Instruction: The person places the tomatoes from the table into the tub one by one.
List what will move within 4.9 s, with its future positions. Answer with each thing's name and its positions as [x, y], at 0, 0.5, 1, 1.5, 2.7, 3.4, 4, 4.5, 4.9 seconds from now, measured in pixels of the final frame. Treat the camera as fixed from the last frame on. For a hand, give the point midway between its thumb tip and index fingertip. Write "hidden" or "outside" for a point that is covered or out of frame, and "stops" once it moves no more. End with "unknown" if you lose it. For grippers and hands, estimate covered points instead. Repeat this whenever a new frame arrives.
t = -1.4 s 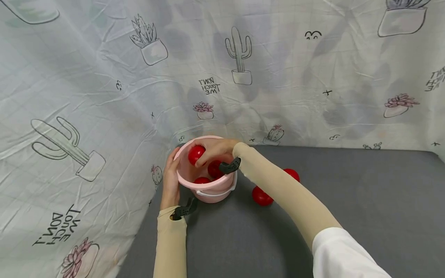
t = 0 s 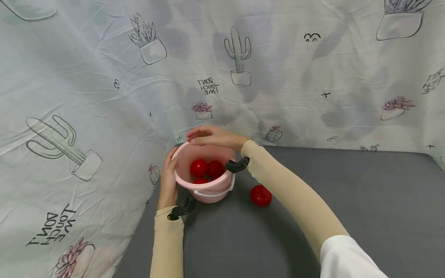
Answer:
red tomato: [286, 182] [286, 182] [286, 182] [286, 182] [287, 185] [292, 174] [306, 140] [299, 118] [286, 105]
right hand: [188, 140] [267, 127] [293, 160] [285, 175] [279, 181] [288, 169] [299, 134] [291, 111] [277, 98]

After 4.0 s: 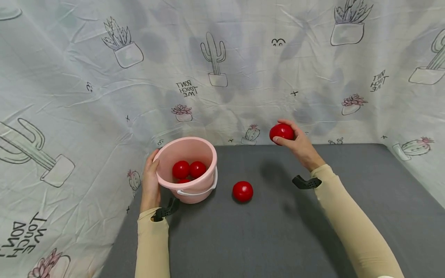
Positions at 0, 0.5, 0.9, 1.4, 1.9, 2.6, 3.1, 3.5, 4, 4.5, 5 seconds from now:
red tomato: [281, 134] [275, 114] [263, 103] [239, 96] [206, 103] [177, 125] [175, 142] [175, 149] [175, 156] [199, 169] [199, 169]
right hand: [274, 129] [267, 109] [254, 98] [230, 90] [196, 99] [166, 122] [164, 141] [162, 151] [164, 161] [161, 158] [163, 149]

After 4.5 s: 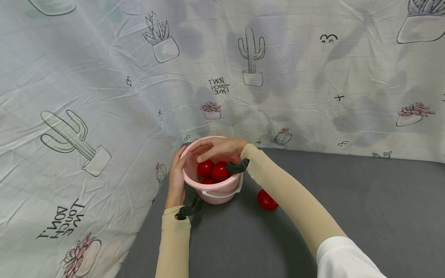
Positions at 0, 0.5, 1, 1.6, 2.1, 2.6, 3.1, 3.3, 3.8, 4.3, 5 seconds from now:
red tomato: [268, 199] [268, 199] [268, 199] [268, 199] [268, 199] [268, 199] [268, 198] [268, 199] [271, 197] [277, 190] [278, 135]
right hand: [191, 156] [194, 147] [243, 114] [280, 150] [274, 177] [268, 187] [261, 196] [260, 199] [263, 198] [271, 189] [270, 133]

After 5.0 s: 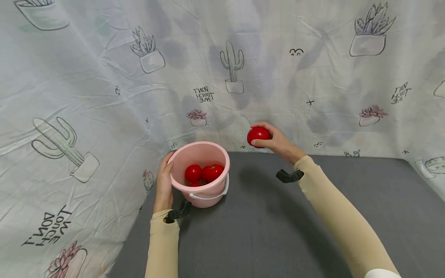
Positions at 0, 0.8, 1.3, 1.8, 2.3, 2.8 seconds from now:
red tomato: [259, 137] [248, 112] [221, 116] [199, 138] [193, 153] hidden
right hand: [251, 133] [239, 108] [211, 114] [189, 138] [183, 157] unknown

